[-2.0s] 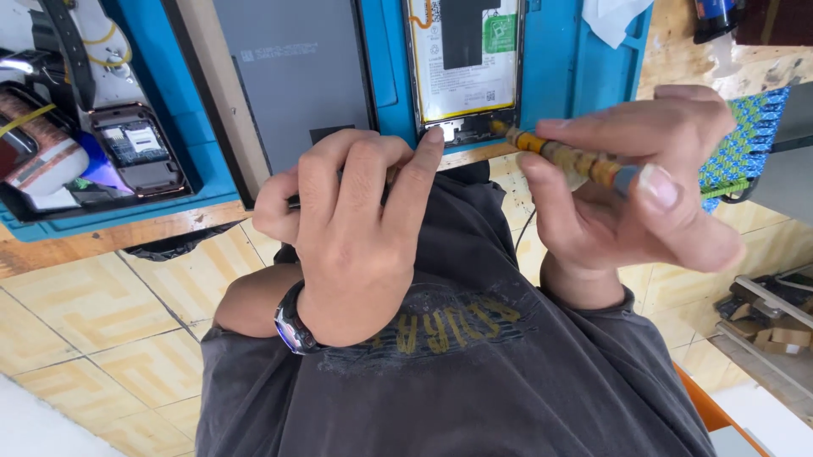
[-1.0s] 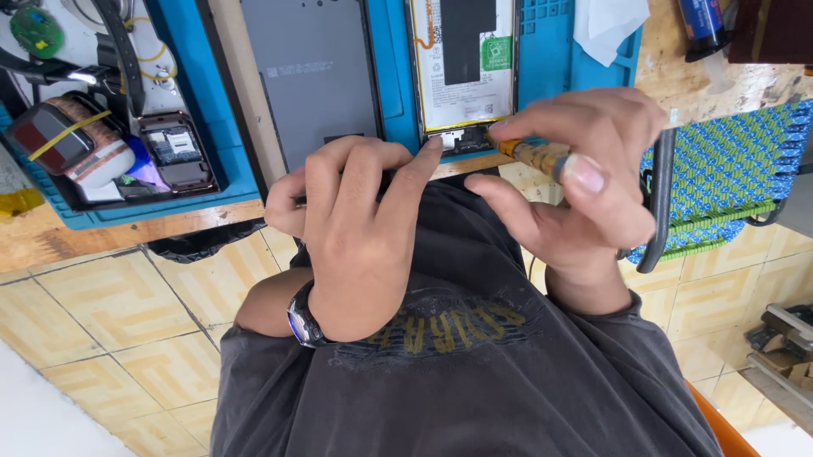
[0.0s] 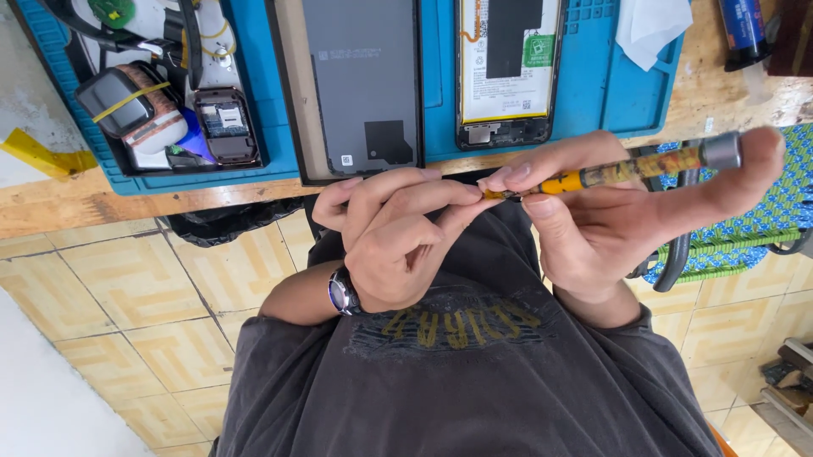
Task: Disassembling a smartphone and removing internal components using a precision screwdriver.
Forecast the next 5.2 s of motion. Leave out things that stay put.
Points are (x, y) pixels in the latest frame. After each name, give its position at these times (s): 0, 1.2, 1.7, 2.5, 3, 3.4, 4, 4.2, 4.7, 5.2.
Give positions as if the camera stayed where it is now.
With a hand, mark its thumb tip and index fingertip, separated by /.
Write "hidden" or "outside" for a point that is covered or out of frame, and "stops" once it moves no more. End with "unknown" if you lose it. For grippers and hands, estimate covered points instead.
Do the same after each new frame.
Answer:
yellow precision screwdriver with silver cap: (616, 171) (518, 148) (485, 165) (481, 185) (473, 181) (473, 188) (476, 173) (492, 165) (590, 168) (599, 184)
left hand: (485, 200)/(431, 245) (294, 146)/(291, 158) (291, 111)/(282, 111) (261, 97)/(274, 135) (297, 128)/(284, 134) (319, 144)/(307, 155) (363, 194)/(330, 192) (399, 209)/(353, 209) (471, 226)/(448, 230) (463, 224)/(372, 208)
right hand: (532, 182)/(735, 163) (482, 151)/(568, 161) (474, 176)/(517, 184) (461, 193)/(501, 206) (441, 193)/(486, 196) (451, 191)/(490, 199) (442, 163)/(487, 169) (459, 164)/(554, 163) (558, 189)/(730, 118) (542, 191)/(735, 167)

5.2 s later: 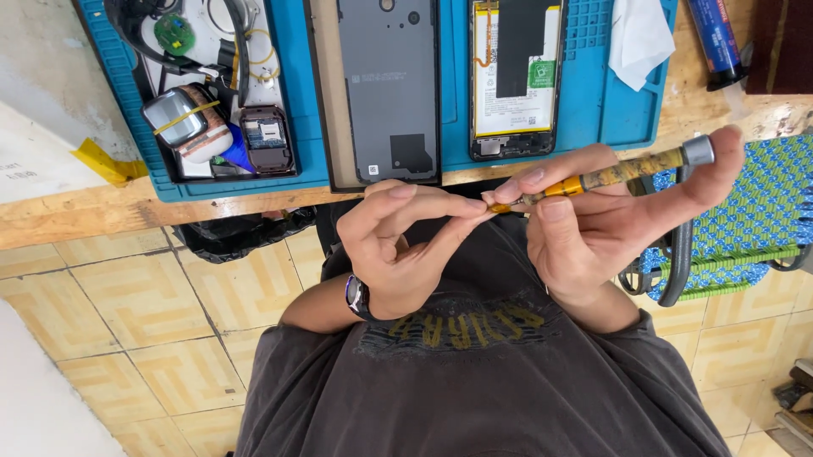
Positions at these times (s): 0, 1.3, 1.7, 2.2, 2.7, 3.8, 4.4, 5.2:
yellow precision screwdriver with silver cap: (605, 176) (619, 170) (594, 210) (558, 219) (563, 116) (536, 119) (537, 119) (530, 122)
left hand: (483, 214)/(408, 192) (483, 202)/(477, 196) (471, 196)/(477, 187) (471, 189)/(479, 182) (427, 168)/(413, 158) (383, 145)/(377, 149) (444, 162)/(444, 163) (453, 140)/(466, 137)
right hand: (553, 186)/(723, 155) (567, 197)/(737, 158) (539, 197)/(703, 223) (556, 222)/(505, 194) (533, 126)/(641, 100) (510, 129)/(592, 110) (513, 129)/(594, 112) (504, 133)/(573, 118)

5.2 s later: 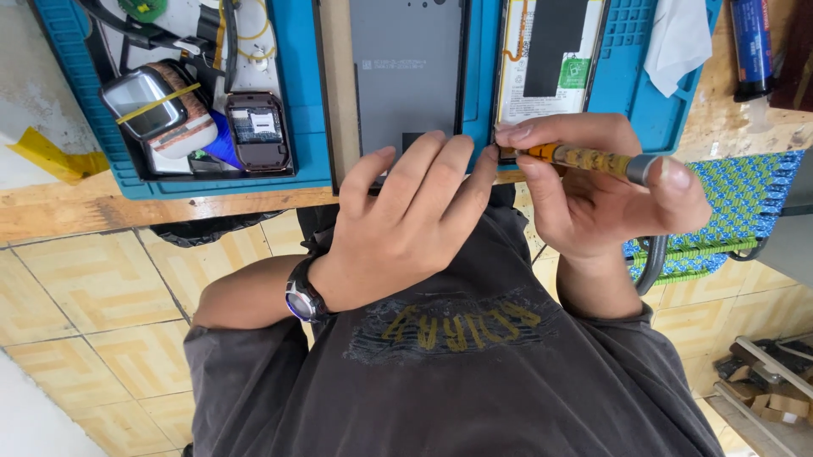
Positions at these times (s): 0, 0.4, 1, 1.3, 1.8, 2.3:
yellow precision screwdriver with silver cap: (578, 157) (549, 166) (561, 188) (555, 197) (547, 197) (538, 191)
left hand: (474, 160)/(485, 154) (462, 177)/(477, 170) (352, 81)/(328, 34) (340, 68)/(322, 24) (321, 14)/(308, 19) (342, 65)/(348, 60)
right hand: (534, 157)/(652, 175) (516, 174)/(604, 184) (521, 192)/(625, 217) (537, 188)/(606, 213) (518, 177)/(589, 208) (512, 178)/(569, 206)

